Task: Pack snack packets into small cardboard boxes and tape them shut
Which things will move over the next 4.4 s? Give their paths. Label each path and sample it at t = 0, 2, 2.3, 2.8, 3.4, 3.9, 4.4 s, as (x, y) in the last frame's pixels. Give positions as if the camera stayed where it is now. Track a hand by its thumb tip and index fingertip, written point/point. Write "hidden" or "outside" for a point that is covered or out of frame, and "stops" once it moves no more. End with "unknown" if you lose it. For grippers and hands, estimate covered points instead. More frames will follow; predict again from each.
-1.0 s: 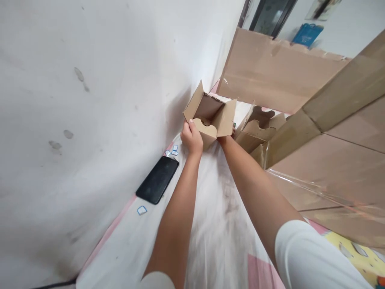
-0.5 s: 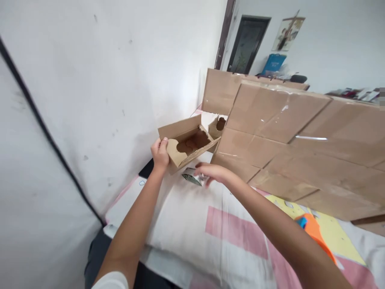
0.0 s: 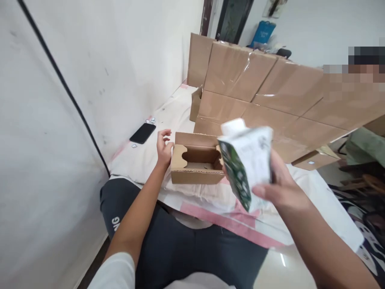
orange and blue tape dispenser: (264, 171) (264, 171) (264, 171) (259, 170) (254, 202) (232, 211) (233, 207)
left hand: (174, 144)/(176, 136) (174, 187)/(181, 167) (177, 160)/(174, 138) (192, 178)/(195, 160) (226, 211)/(232, 186) (224, 221)/(228, 196) (229, 211)/(225, 189)

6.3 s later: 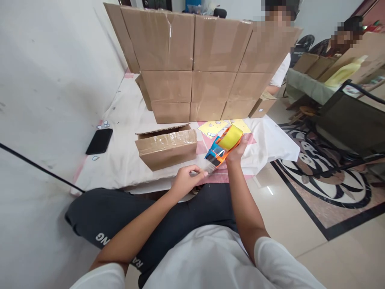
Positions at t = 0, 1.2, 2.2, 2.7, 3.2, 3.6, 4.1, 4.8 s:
orange and blue tape dispenser: (224, 144) (212, 161) (212, 161) (213, 161) (231, 153) (229, 138) (228, 134) (228, 134)
strip of clear tape: hidden hidden hidden hidden (193, 161) (177, 150) (176, 148) (164, 132)
left hand: (205, 172)/(202, 176) (210, 174)/(197, 181) (203, 170)/(195, 181) (203, 168)/(194, 178) (195, 160)/(189, 170) (178, 152)/(178, 151) (175, 155)/(175, 149) (163, 152)/(161, 134)

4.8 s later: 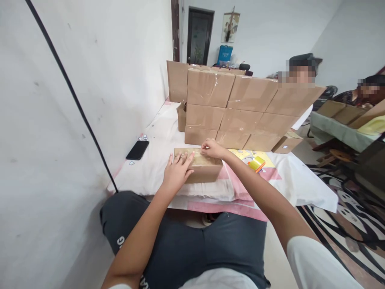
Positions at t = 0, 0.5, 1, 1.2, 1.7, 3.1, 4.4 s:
small blue-edged white sticker: hidden hidden (232, 161) (231, 161) (227, 164) (213, 189) (201, 182)
small blue-edged white sticker: hidden hidden hidden hidden hidden (234, 157) (226, 173)
left hand: (191, 170)/(193, 153) (204, 173)/(206, 165) (205, 170)/(206, 164) (205, 171)/(207, 164) (216, 175)/(216, 169) (215, 188)/(215, 195) (205, 183)/(203, 190)
right hand: (200, 151)/(202, 153) (199, 157)/(204, 148) (233, 155)/(235, 153) (235, 165)/(238, 163) (228, 163)/(228, 166) (236, 157)/(232, 155) (229, 174)/(226, 177)

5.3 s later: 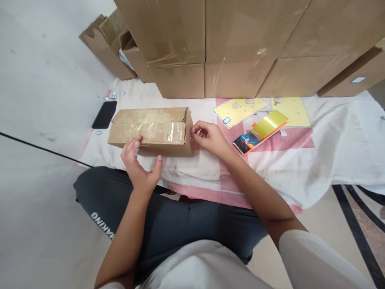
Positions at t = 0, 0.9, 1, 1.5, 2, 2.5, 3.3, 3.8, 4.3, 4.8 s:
small blue-edged white sticker: hidden hidden hidden hidden (151, 176) (171, 174) (192, 138) stops
left hand: (159, 157)/(138, 140) (165, 157)/(150, 142) (165, 158)/(150, 141) (166, 159)/(151, 143) (159, 170)/(159, 164) (174, 171)/(176, 171) (195, 179)/(196, 179) (199, 182)/(201, 183) stops
right hand: (194, 137)/(192, 136) (198, 137)/(199, 135) (206, 131)/(206, 129) (235, 119)/(232, 115) (204, 134)/(199, 131) (174, 177)/(178, 174) (194, 139)/(196, 139) stops

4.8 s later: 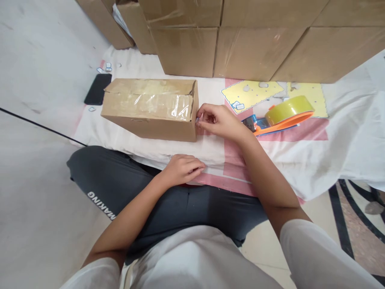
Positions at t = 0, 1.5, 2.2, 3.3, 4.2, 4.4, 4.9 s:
small cardboard box: (152, 108) (152, 111) (150, 113) (149, 110) (174, 93) stops
small blue-edged white sticker: (197, 120) (192, 133) (186, 139) (182, 140) (201, 124) (205, 120) (205, 120)
left hand: (202, 168)/(204, 169) (194, 163)/(196, 162) (186, 150)/(156, 141) (179, 144)/(151, 137) (204, 176)/(211, 175) (210, 194)/(211, 194) (199, 180)/(197, 176)
right hand: (200, 124)/(200, 121) (191, 136)/(192, 108) (185, 143)/(188, 116) (183, 138)/(186, 117) (229, 108)/(227, 86) (266, 97)/(270, 81) (265, 107)/(268, 95)

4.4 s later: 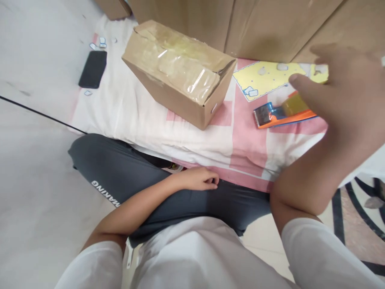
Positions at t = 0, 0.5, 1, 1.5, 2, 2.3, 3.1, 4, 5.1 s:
left hand: (215, 187)/(216, 186) (204, 172)/(201, 168) stops
right hand: (290, 81)/(298, 60) (286, 94)/(290, 79) (286, 96)/(290, 79) (284, 97)/(287, 80) (276, 96)/(277, 81) (271, 96)/(273, 82) (266, 97)/(267, 86) (265, 96)/(265, 85) (263, 97)/(262, 87)

